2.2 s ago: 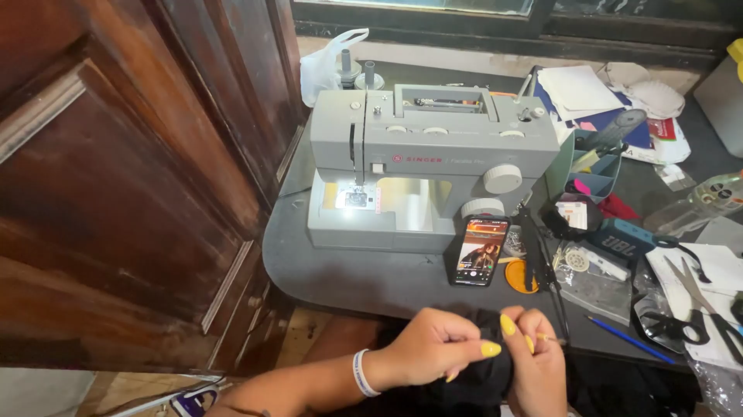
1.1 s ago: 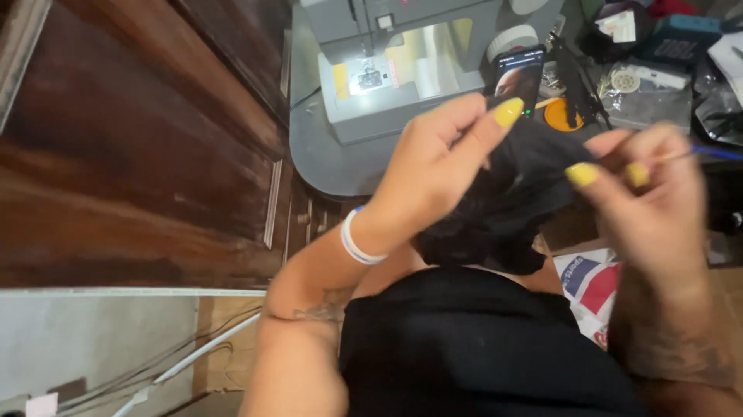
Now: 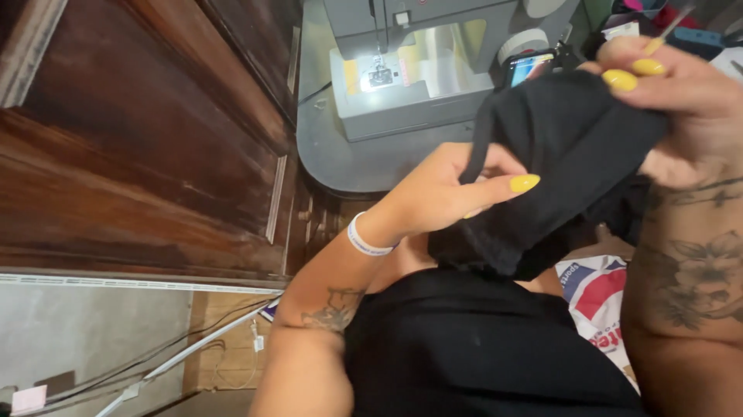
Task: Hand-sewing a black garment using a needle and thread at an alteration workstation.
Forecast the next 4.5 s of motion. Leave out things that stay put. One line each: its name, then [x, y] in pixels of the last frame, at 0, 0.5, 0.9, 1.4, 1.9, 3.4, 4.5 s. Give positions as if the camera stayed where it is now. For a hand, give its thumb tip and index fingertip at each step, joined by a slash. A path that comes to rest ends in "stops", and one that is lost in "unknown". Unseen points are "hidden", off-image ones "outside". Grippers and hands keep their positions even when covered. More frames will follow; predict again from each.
black garment: [555, 162] [520, 187] [521, 201] [523, 203] [532, 202] [548, 233] [582, 261]
yellow-handled seam ripper: [659, 41] [602, 74] [583, 76] [663, 180] [685, 153] [638, 173] [643, 251]
left hand: [527, 183]/[525, 195] [497, 171]/[482, 166] [497, 207]/[476, 226] [540, 165]/[538, 160] [519, 155]/[525, 171] [570, 200]/[572, 193] [594, 237]/[588, 232]
right hand: [614, 86]/[647, 79] [562, 118]/[598, 104] [543, 125]/[583, 108] [561, 182]/[629, 186] [607, 137]/[655, 163] [582, 198]/[613, 194] [654, 255]/[659, 261]

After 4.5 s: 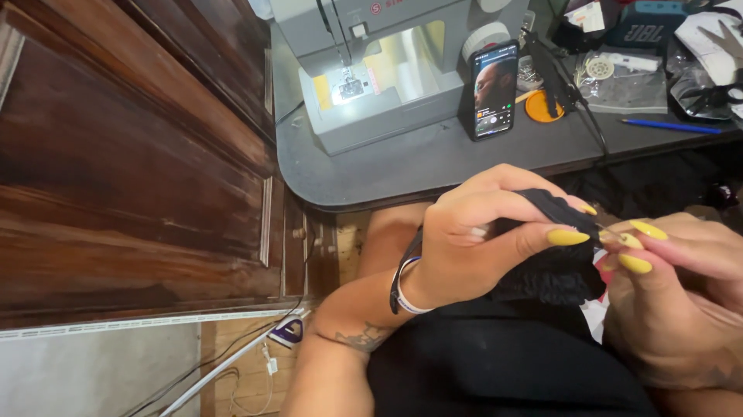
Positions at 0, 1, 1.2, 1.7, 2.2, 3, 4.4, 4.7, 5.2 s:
black garment: [555, 261] [552, 272] [552, 272] [558, 276] [566, 276] [566, 282] [567, 286] stops
yellow-handled seam ripper: [625, 239] [631, 243] [632, 243] [635, 243] [629, 236] [646, 256] [664, 268] [649, 265] [655, 259]
left hand: [563, 235]/[557, 230] [568, 238]/[565, 236] [573, 240]/[567, 237] [576, 238]/[574, 238] [579, 240]/[574, 236] [582, 244]/[591, 237] [587, 251]/[594, 240] [591, 254]/[595, 240] [590, 246]/[597, 237]
right hand: [635, 241]/[642, 247] [645, 250]/[642, 247] [648, 253]/[641, 250] [645, 246]/[642, 250] [643, 247]/[639, 238] [673, 271]/[662, 262] [695, 284]/[664, 277] [671, 282]/[651, 272] [662, 267]/[651, 271]

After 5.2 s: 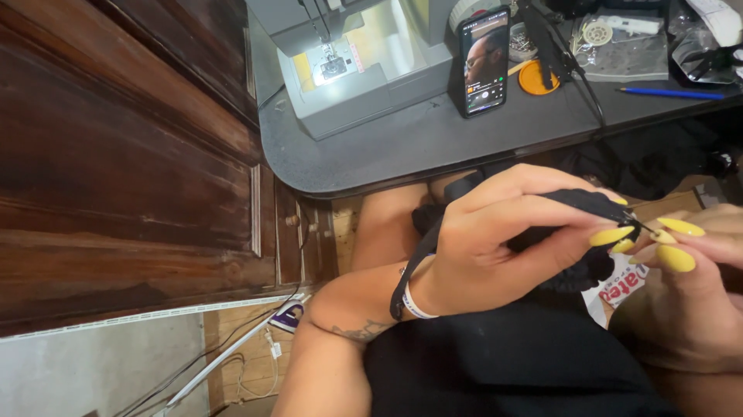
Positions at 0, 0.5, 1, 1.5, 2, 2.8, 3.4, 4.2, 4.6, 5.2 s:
black garment: [569, 276] [561, 224] [543, 239] [558, 212] [556, 249] [568, 272] [570, 270] stops
yellow-handled seam ripper: [661, 235] [661, 191] [621, 205] [692, 207] [647, 178] [679, 254] [672, 247] [663, 237] [650, 239] [666, 247]
left hand: [594, 229]/[602, 219] [599, 237]/[582, 222] [571, 205]/[557, 211] [573, 222]/[564, 219] [582, 214]/[562, 220] [593, 232]/[606, 238] [607, 235]/[615, 233] [620, 242]/[612, 230] [615, 240]/[608, 226] [614, 246]/[608, 229]
right hand: [668, 244]/[656, 248] [670, 198]/[649, 176] [583, 213]/[568, 210] [641, 202]/[640, 209] [607, 203]/[595, 198] [712, 264]/[695, 255] [704, 256]/[690, 246] [683, 259]/[672, 239] [662, 253]/[673, 241] [699, 269]/[683, 258]

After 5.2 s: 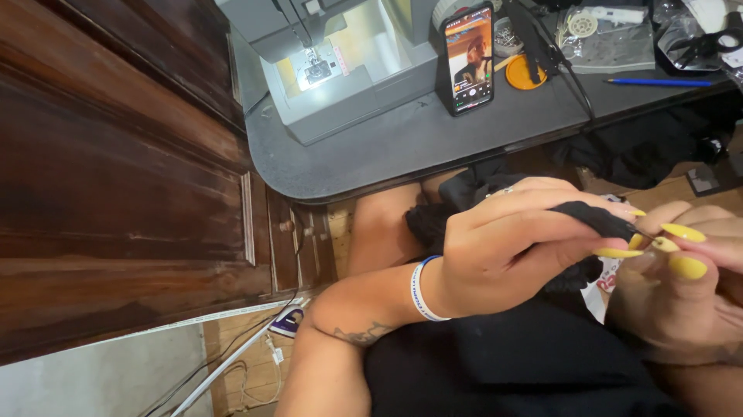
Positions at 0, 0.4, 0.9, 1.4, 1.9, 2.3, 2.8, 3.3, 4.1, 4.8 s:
black garment: [569, 276] [570, 276] [570, 277] [571, 276] [574, 279] [574, 277] [572, 278] [574, 278] [573, 235] [570, 229]
yellow-handled seam ripper: [661, 243] [659, 245] [661, 248] [660, 249] [652, 246] [656, 238] [661, 248] [655, 246] [632, 230] [629, 231]
left hand: [608, 249]/[601, 232] [614, 244]/[607, 230] [615, 248]/[611, 233] [615, 248]/[616, 231] [614, 249]/[618, 232] [603, 248]/[607, 234] [593, 244]/[616, 237] [605, 250]/[625, 239] [581, 223]/[584, 235] [567, 223]/[591, 230]
right hand: [695, 265]/[679, 253] [697, 268]/[676, 255] [697, 276]/[677, 260] [696, 267]/[661, 261] [677, 262]/[661, 254] [675, 246]/[648, 253] [696, 281]/[672, 257] [666, 270]/[680, 245] [636, 243]/[644, 230] [638, 242]/[638, 232]

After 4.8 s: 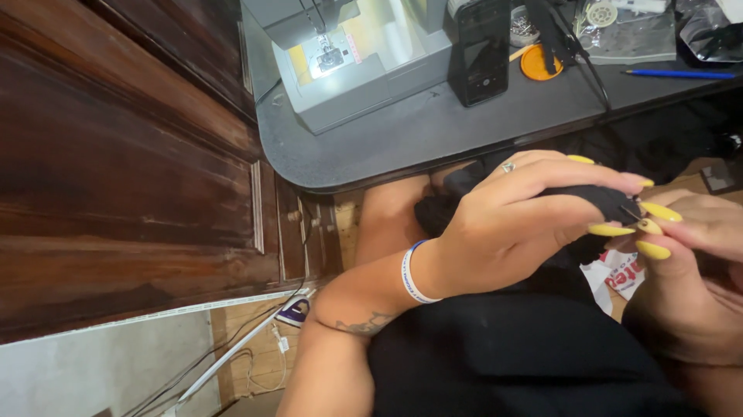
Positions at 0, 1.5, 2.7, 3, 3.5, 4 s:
black garment: [586, 220] [532, 235] [552, 184] [565, 176] stops
yellow-handled seam ripper: [646, 225] [631, 220] [702, 209] [687, 245] [662, 255] [649, 253]
left hand: [585, 214]/[608, 221] [521, 227]/[517, 225] [565, 230]/[568, 227] [579, 236]/[581, 220] [582, 241]/[584, 229] [585, 241]/[584, 230]
right hand: [655, 236]/[654, 226] [568, 209]/[575, 204] [663, 210]/[659, 170] [710, 271]/[720, 205] [660, 275]/[677, 260] [640, 254]/[670, 278]

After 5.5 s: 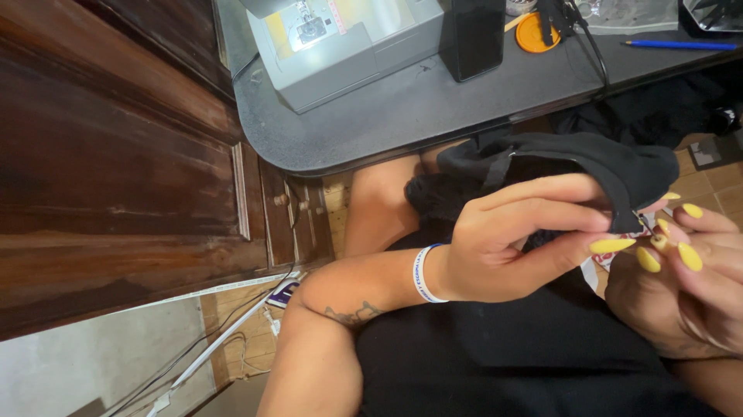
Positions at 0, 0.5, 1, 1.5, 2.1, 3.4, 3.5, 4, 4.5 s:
black garment: [580, 162] [586, 166] [588, 163] [569, 186] [568, 180] [551, 188] [553, 192] [562, 179] [575, 198]
yellow-handled seam ripper: [657, 240] [657, 238] [728, 193] [651, 198] [646, 154] [641, 168] [646, 173] [648, 179] hidden
left hand: [595, 240]/[600, 222] [597, 242]/[605, 224] [568, 196]/[571, 182] [551, 164]/[557, 166] [560, 165]/[554, 160] [548, 164]/[530, 127] [553, 175]/[511, 91] [563, 187]/[573, 161] [582, 201]/[569, 147]
right hand: [655, 246]/[679, 260] [656, 247]/[677, 261] [729, 206]/[662, 204] [590, 190]/[607, 181] [616, 172]/[602, 164] [590, 170]/[584, 172] [597, 178]/[590, 175] [604, 189]/[606, 190] outside/[700, 218]

